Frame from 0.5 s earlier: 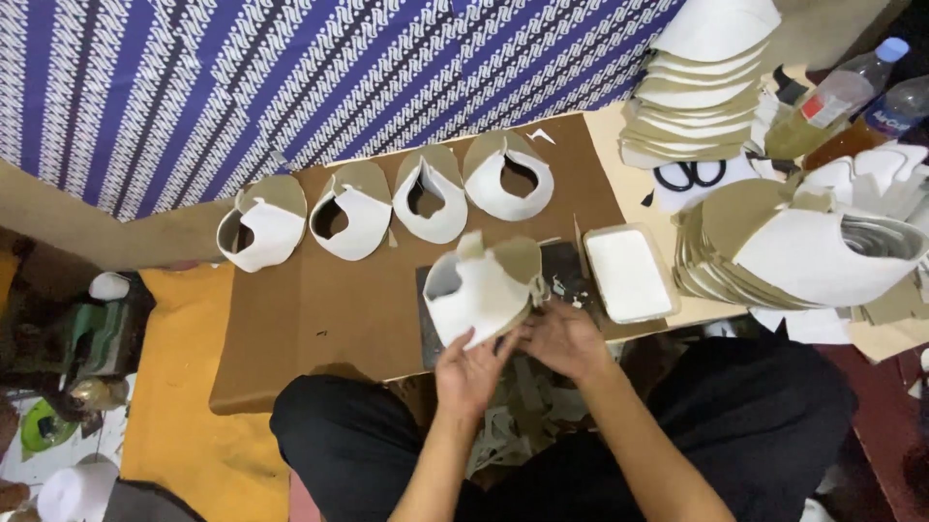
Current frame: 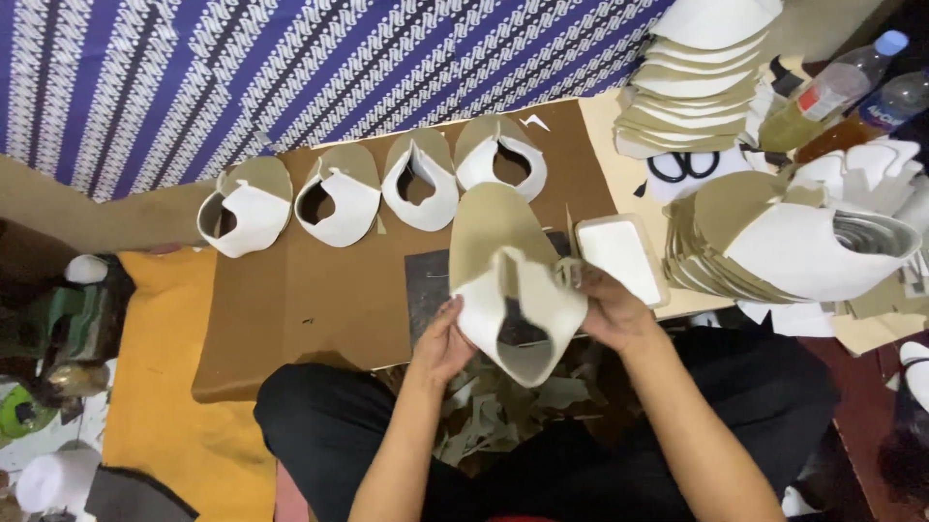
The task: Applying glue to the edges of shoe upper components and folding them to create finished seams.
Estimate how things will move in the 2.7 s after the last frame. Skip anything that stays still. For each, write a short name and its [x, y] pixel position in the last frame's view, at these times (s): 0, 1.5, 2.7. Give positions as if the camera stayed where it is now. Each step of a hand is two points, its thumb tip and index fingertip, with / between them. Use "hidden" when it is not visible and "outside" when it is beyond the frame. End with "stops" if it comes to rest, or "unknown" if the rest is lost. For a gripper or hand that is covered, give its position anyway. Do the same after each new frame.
white and tan shoe upper: [508, 283] [576, 149] [619, 153]
left hand: [457, 297]/[476, 292] [598, 167]/[568, 159] [905, 285]/[903, 270]
right hand: [574, 275]/[563, 262] [616, 159]/[617, 149] [615, 276]/[624, 262]

